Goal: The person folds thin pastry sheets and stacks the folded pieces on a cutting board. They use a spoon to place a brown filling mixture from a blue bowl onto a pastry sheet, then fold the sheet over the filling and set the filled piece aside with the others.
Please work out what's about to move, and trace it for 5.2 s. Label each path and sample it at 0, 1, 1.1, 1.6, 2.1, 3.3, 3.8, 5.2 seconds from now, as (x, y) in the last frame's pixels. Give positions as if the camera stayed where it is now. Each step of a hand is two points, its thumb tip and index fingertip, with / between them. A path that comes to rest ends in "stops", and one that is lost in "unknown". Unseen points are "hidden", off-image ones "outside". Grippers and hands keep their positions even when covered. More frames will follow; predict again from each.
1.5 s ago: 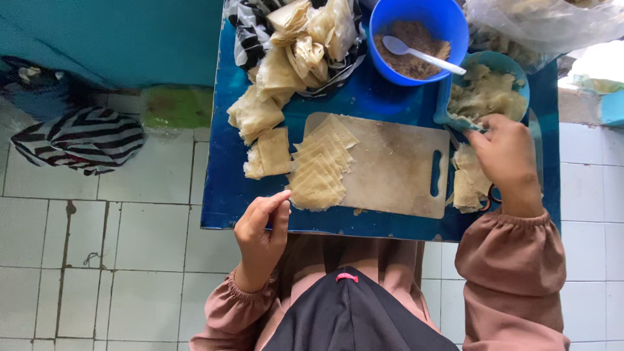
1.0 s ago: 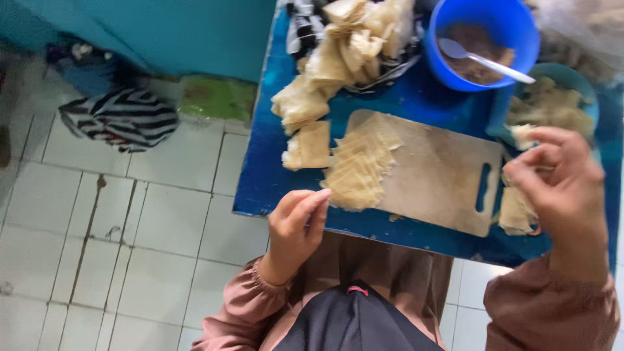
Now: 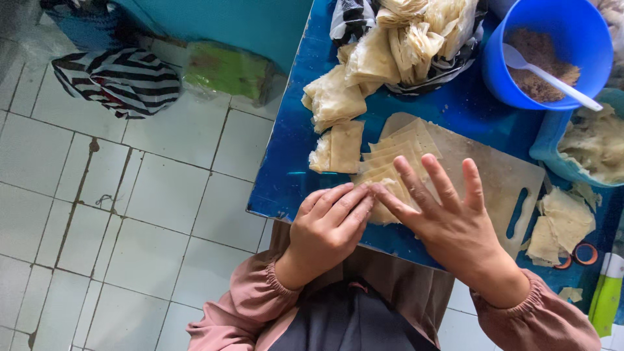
left hand: (366, 210)/(372, 194) (360, 189)/(369, 169) (361, 182)/(372, 158) (363, 180)/(373, 155) (362, 179)/(373, 154) (358, 180)/(370, 154) (360, 179)/(370, 154) (344, 178)/(361, 152)
right hand: (421, 203)/(377, 183) (430, 173)/(401, 166) (411, 171)/(392, 167) (425, 184)/(391, 157) (435, 186)/(398, 152) (445, 159)/(417, 136) (438, 150)/(415, 136) (533, 205)/(559, 155)

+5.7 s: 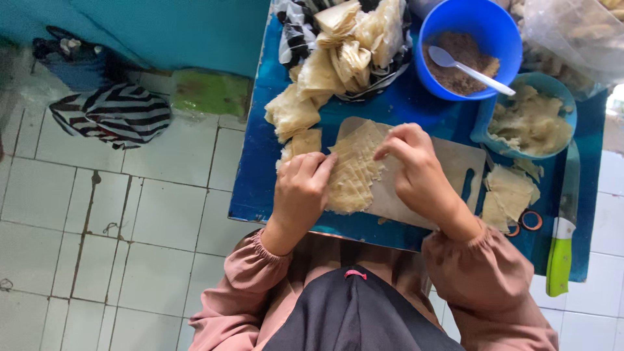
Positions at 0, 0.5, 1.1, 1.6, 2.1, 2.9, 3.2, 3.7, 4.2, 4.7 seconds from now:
thin pastry sheet: (348, 194) (348, 194) (348, 194) (348, 194) (348, 194) (348, 194) (348, 194) (344, 195) (397, 201) (404, 199)
left hand: (325, 179)/(334, 154) (331, 182)/(339, 156) (325, 185)/(336, 157) (322, 184)/(333, 158) (328, 178)/(326, 166) (333, 176)/(329, 173) (330, 177)/(326, 174) (331, 176)/(324, 173) (330, 176)/(325, 173) (391, 200)/(385, 195)
right hand: (404, 169)/(379, 158) (399, 176)/(362, 145) (457, 175)/(444, 126) (483, 197)/(491, 157) (367, 201)/(352, 185) (364, 205)/(357, 187) (383, 200)/(372, 187) (362, 202)/(349, 173) (426, 204)/(412, 180) (488, 108)/(520, 90)

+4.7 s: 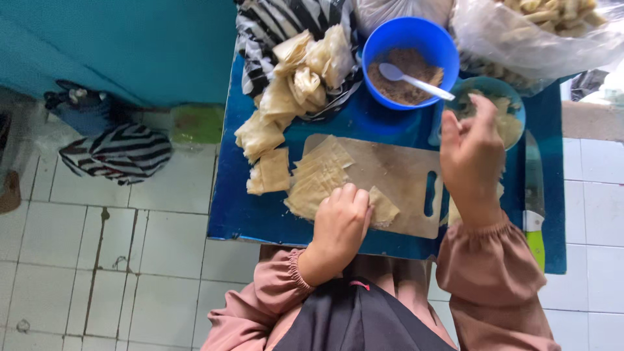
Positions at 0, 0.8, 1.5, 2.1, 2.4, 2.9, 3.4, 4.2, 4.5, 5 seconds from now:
white plastic spoon: (415, 83) (415, 83) (415, 74) (401, 124) (439, 126) (480, 127) (437, 218) (388, 226) (390, 225) (414, 121)
blue bowl of brown filling: (410, 63) (410, 63) (398, 80) (402, 107) (405, 106) stops
thin pastry sheet: (380, 207) (380, 201) (372, 202) (372, 202) (372, 202) (372, 202) (377, 205) (366, 201) stops
left hand: (372, 209)/(364, 204) (371, 211)/(371, 198) (370, 98)/(357, 81) (361, 125)/(360, 84) (366, 123)/(369, 90) (356, 177)/(340, 178) (357, 219)/(356, 215) (351, 211)/(350, 192) (352, 211)/(352, 195) (359, 210)/(357, 204)
right hand: (446, 113)/(472, 93) (439, 112)/(461, 87) (422, 65)/(415, 67) (405, 132)/(401, 123) (452, 118)/(441, 118) (517, 124)/(498, 128) (475, 219)/(457, 218) (406, 253)/(405, 242) (408, 256)/(405, 248) (431, 142)/(451, 122)

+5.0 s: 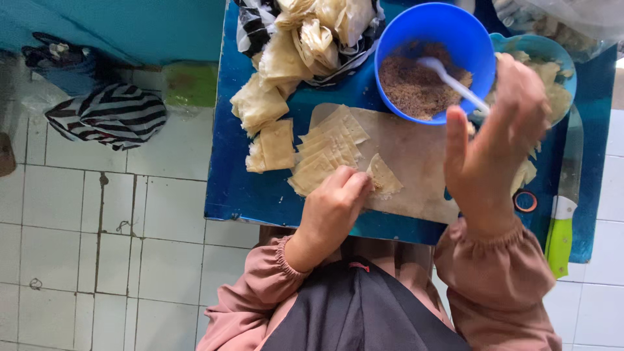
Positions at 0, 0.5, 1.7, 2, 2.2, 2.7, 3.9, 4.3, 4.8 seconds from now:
thin pastry sheet: (383, 179) (383, 181) (378, 175) (377, 175) (378, 171) (374, 171) (378, 197) hidden hidden
left hand: (369, 188)/(367, 181) (372, 191)/(367, 184) (366, 187)/(364, 181) (357, 192)/(364, 181) (357, 186)/(361, 178) (363, 160)/(361, 150) (364, 206)/(367, 172) (303, 171)/(293, 143) (323, 151)/(317, 147)
right hand: (461, 113)/(488, 90) (402, 188)/(407, 183) (385, 187)/(388, 184) (382, 195)/(382, 181) (384, 184)/(385, 179) (378, 185)/(381, 173) (389, 206)/(389, 183) (498, 124)/(502, 116) (375, 193)/(363, 175)

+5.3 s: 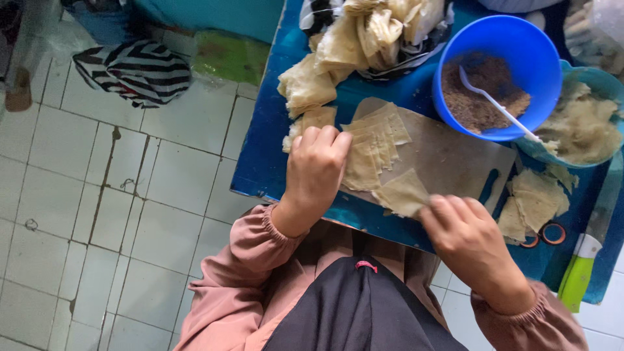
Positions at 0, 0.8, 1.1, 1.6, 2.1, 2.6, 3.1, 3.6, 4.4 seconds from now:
white plastic spoon: (497, 105) (508, 94) (507, 76) (508, 90) (449, 215) (426, 236) (506, 102) stops
left hand: (343, 150)/(347, 140) (396, 197)/(392, 188) (392, 202)/(399, 181) (385, 203)/(391, 175) (385, 199)/(393, 175) (388, 200)/(397, 175) (397, 206)/(399, 189) (395, 211)/(391, 200) (395, 222)/(399, 203)
right hand: (434, 226)/(426, 211) (525, 115)/(529, 103) (521, 66)/(511, 72) (563, 94)/(541, 100) (488, 234)/(479, 227) (439, 284)/(430, 267) (502, 133)/(537, 100) (427, 213)/(433, 210) (416, 225)/(413, 205)

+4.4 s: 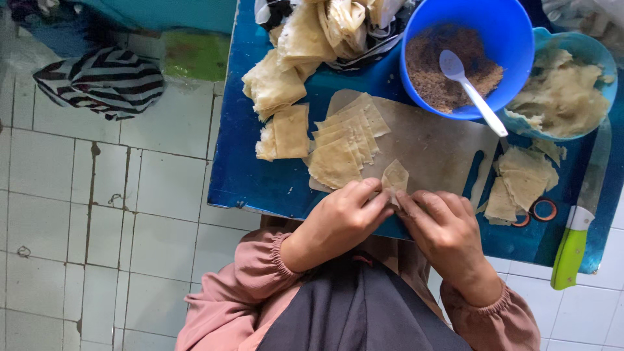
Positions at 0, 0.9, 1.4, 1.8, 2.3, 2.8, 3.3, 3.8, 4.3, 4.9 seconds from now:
white plastic spoon: (473, 93) (473, 93) (473, 93) (473, 93) (473, 93) (473, 93) (473, 93) (473, 93) (488, 74) (499, 74)
thin pastry sheet: hidden hidden hidden hidden hidden (342, 164) (344, 164) (401, 176) (409, 173) (410, 174)
left hand: (385, 214)/(386, 194) (374, 200)/(377, 189) (378, 182)/(377, 167) (380, 194)/(393, 173) (372, 182)/(385, 143) (321, 145)/(318, 121) (336, 135)/(330, 132) (332, 155)/(338, 136) (385, 171)/(386, 159) (384, 169)/(380, 164)
right hand: (407, 214)/(401, 194) (401, 198)/(401, 188) (394, 199)/(395, 187) (396, 193)/(399, 179) (405, 185)/(402, 161) (525, 162)/(537, 145) (371, 196)/(358, 179) (445, 202)/(438, 178) (496, 83)/(501, 81) (555, 84)/(545, 85)

